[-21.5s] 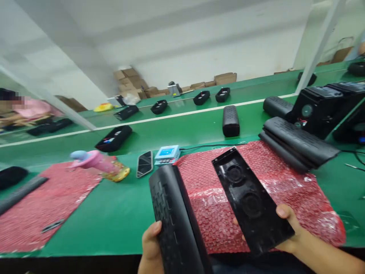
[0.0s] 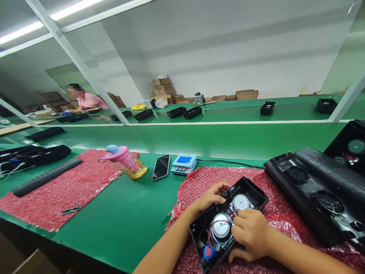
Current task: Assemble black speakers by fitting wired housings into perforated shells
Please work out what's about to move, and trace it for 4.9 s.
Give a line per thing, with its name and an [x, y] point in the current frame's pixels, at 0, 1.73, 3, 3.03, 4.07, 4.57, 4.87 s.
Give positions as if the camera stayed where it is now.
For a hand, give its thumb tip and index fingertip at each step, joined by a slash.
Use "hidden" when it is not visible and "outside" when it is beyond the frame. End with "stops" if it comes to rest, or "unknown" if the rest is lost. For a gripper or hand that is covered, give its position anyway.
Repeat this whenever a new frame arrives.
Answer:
black speaker with patterned shell: hidden [244, 215] [236, 218] [236, 219] [229, 220] [227, 220] [226, 219]
left hand: [224, 204]/[231, 190] [234, 193]/[238, 195] stops
right hand: [224, 263]/[236, 236] [244, 254]/[222, 222] [237, 258]/[205, 217] [237, 258]/[205, 217] [247, 237]/[217, 217] [242, 253]/[216, 222] [236, 256]/[215, 222]

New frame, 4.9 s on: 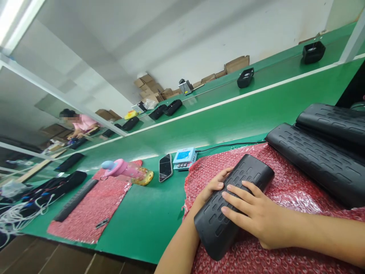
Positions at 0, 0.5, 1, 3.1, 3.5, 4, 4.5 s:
black speaker with patterned shell: [234, 204] [234, 205] [234, 205] [239, 203] [241, 202] [235, 202] [219, 211]
left hand: [223, 186]/[235, 169] [224, 186]/[236, 169] [224, 187]/[236, 170] [248, 177]/[247, 162] [280, 164]/[268, 170] [270, 165]/[260, 168] [242, 167]/[240, 160]

